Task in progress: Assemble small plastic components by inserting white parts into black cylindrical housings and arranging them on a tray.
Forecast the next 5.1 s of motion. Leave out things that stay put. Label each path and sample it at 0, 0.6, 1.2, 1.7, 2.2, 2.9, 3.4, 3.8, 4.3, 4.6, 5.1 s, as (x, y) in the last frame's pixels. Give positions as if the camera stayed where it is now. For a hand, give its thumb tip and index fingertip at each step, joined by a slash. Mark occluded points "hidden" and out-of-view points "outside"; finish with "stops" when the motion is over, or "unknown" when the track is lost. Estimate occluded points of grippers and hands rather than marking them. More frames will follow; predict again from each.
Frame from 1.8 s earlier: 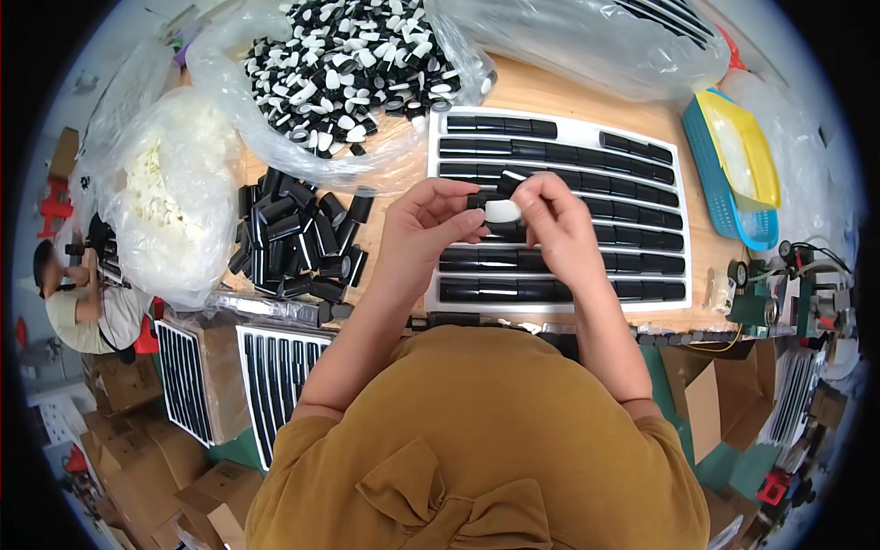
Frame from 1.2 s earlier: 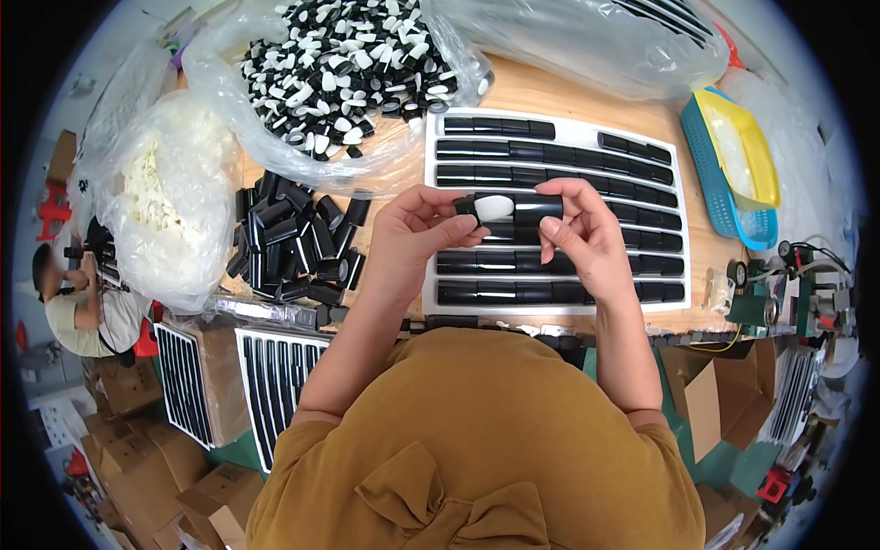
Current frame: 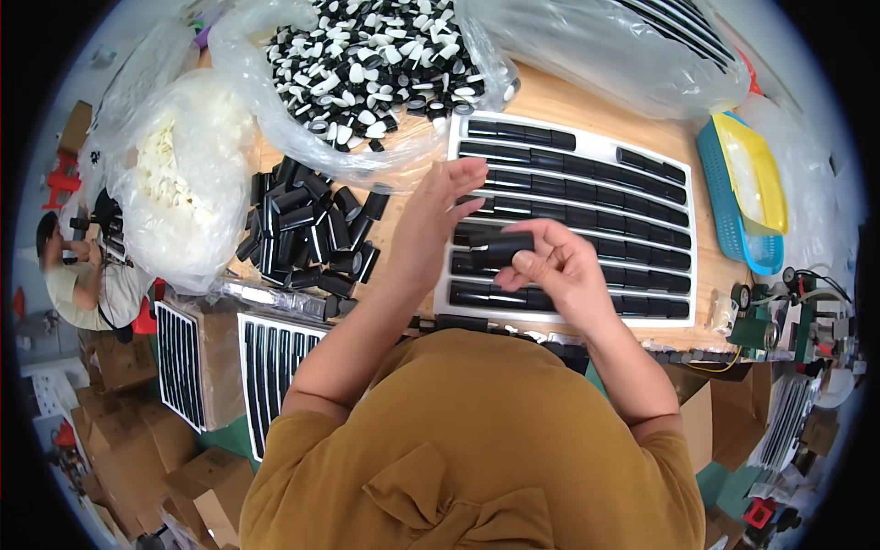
black plastic housing: (503, 249) (502, 244) (607, 145) hidden hidden (603, 148) stops
black plastic housing: (564, 140) (564, 140) (564, 140) (564, 140) (568, 136) (536, 218) (507, 250) (507, 283) (571, 133) (572, 139) hidden
white insert with black base: hidden hidden (376, 121) (432, 161) (474, 180) (501, 218) hidden hidden hidden hidden hidden
left hand: (455, 172)/(486, 174) (486, 162)/(501, 157) (378, 135)/(367, 121) (429, 171)/(424, 151) (459, 189)/(459, 172) (502, 229)/(504, 206) (444, 160)/(490, 157) (463, 177)/(517, 172) (402, 159)/(432, 155) (381, 161)/(389, 163) (362, 137)/(363, 129)
right hand: (518, 253)/(507, 233) (507, 259)/(501, 235) (608, 141)/(624, 146) (572, 133)/(586, 140) (561, 142)/(576, 131) (536, 230)/(537, 208) (514, 258)/(510, 242) (504, 296)/(498, 282) (572, 140)/(579, 131) (586, 140)/(589, 135) (530, 138)/(548, 126)

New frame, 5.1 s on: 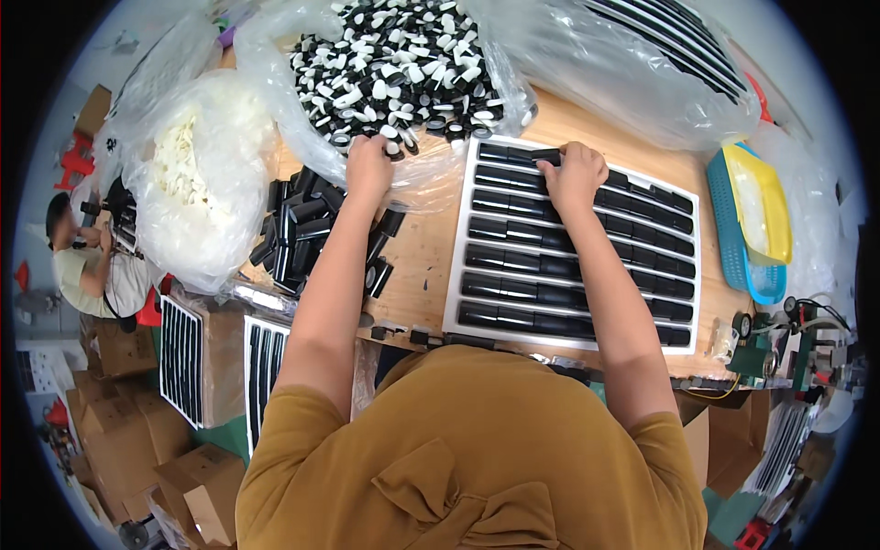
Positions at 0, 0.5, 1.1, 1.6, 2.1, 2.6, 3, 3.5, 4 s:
black plastic housing: (547, 158) (572, 170) (544, 238) (532, 257) (492, 307) (521, 180) (558, 157) hidden hidden
white insert with black base: hidden (397, 139) (504, 234) (501, 254) hidden hidden hidden hidden hidden
left hand: (381, 153)/(383, 145) (404, 144)/(396, 138) (498, 243)/(500, 216) (509, 268)/(513, 239) (451, 191)/(511, 196) (398, 172)/(430, 159) (377, 185)/(406, 183) (409, 145)/(406, 133) (423, 145)/(424, 142)
right hand: (544, 164)/(563, 153) (571, 173)/(574, 161) (546, 247)/(546, 227) (536, 267)/(536, 243) (498, 318)/(492, 306) (522, 196)/(527, 177) (573, 160)/(575, 154) (526, 162)/(537, 155) (532, 163)/(541, 148)

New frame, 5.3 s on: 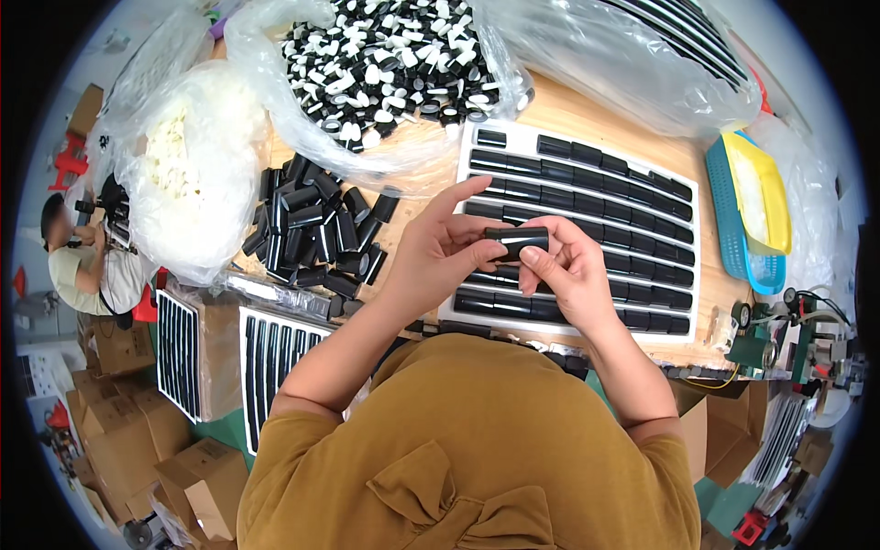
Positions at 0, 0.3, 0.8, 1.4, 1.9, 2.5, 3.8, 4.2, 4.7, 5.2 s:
black plastic housing: (518, 243) (487, 274) (482, 270) (526, 131) hidden hidden (528, 140) stops
black plastic housing: (491, 137) (491, 137) (491, 137) (491, 137) (491, 137) (497, 134) (529, 184) (522, 209) (527, 222) (520, 235)
white insert with black base: hidden hidden hidden hidden hidden hidden (477, 172) (480, 199) (496, 219) hidden
left hand: (495, 244)/(491, 188) (436, 169)/(505, 173) (417, 166)/(499, 164) (380, 163)/(412, 160) (392, 165)/(410, 168) (382, 181)/(394, 182) (471, 172)/(464, 160) (474, 202)/(470, 192) (486, 225)/(490, 205) (490, 237)/(494, 216)
right hand: (527, 249)/(521, 231) (498, 282)/(490, 265) (496, 281)/(489, 257) (529, 137)/(536, 128) (514, 137)/(511, 121) (500, 144)/(504, 133) (529, 196)/(529, 182) (520, 220)/(521, 206) (524, 233)/(527, 214) (522, 246)/(522, 224)

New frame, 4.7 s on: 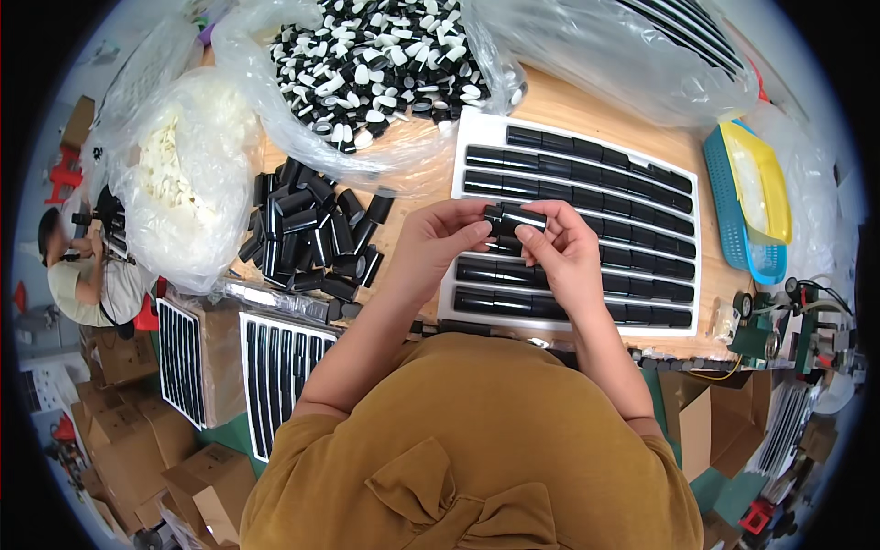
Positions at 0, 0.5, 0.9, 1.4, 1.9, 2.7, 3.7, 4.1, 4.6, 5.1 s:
white tray of black housings: (577, 227) (577, 227) (577, 227) (577, 227) (577, 227) (581, 237) (564, 231) (233, 366) (233, 511) (273, 448)
black plastic housing: (523, 221) (517, 233) (477, 279) (478, 174) (488, 131) hidden hidden hidden hidden hidden
left hand: (482, 224)/(486, 204) (487, 237)/(490, 214) (419, 172)/(476, 162) (391, 151)/(420, 136) (428, 225)/(434, 224) (442, 261)/(447, 258) (387, 307)/(405, 289) (160, 472)/(161, 452) outside (319, 529)/(314, 519)
right hand: (521, 231)/(524, 212) (519, 245)/(518, 221) (485, 289)/(476, 270) (486, 184)/(488, 166) (493, 136)/(490, 123) (694, 186)/(695, 194) (721, 161)/(721, 158) outside (171, 281)/(177, 266) (241, 311)/(243, 305)

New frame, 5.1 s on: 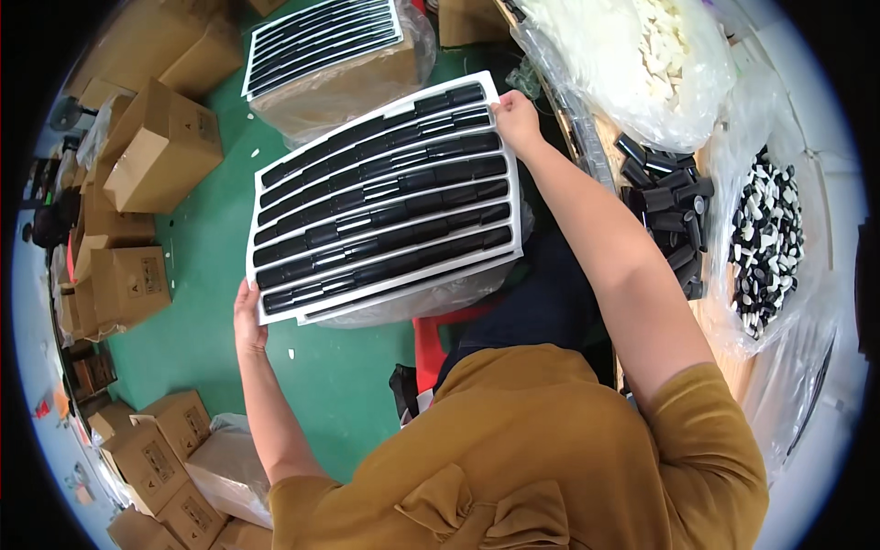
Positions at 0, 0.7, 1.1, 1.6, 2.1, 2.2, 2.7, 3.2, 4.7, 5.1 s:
white tray of black housings: (382, 199) (387, 205) (386, 206) (388, 199) (380, 203) (384, 193) (410, 197) stops
left hand: (253, 282)/(259, 269) (282, 282)/(283, 279) (286, 277)/(287, 278) (299, 224)/(297, 221) (390, 144)/(384, 129) (393, 141)/(385, 123) (417, 88)/(412, 67) (766, 213)/(784, 210) (810, 267)/(802, 271) (815, 274)/(812, 270)
right hand: (490, 104)/(496, 105) (474, 130)/(476, 124) (498, 161)/(493, 166) (479, 198)/(491, 175) (589, 278)/(584, 253) (611, 285)/(607, 262) (677, 350)/(680, 334) (714, 489)/(717, 479) (774, 449)/(767, 452) (786, 457)/(782, 457)

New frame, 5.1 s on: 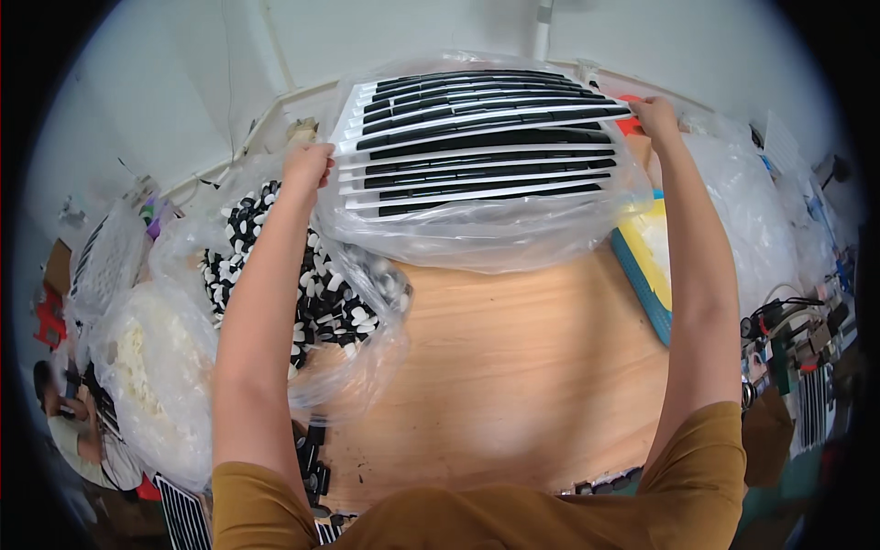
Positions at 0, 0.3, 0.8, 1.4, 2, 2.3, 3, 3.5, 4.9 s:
white tray of black housings: (481, 107) (480, 115) (487, 120) (471, 122) (485, 130) (520, 227) (496, 401) (470, 442) (463, 443)
left hand: (335, 146)/(332, 153) (324, 142)/(325, 149) (321, 150)/(323, 157) (307, 137)/(313, 142) (278, 131)/(287, 133) (261, 269)/(266, 263) (363, 462)/(363, 459) (385, 479)/(378, 475) (321, 333)/(324, 323)
right hand: (632, 104)/(633, 110) (633, 149)/(639, 154) (596, 94)/(603, 98) (596, 89)/(602, 94) (634, 101)/(633, 93) (691, 186)/(694, 175) (629, 328)/(632, 319) (556, 357)/(560, 346) (470, 481)/(485, 458)

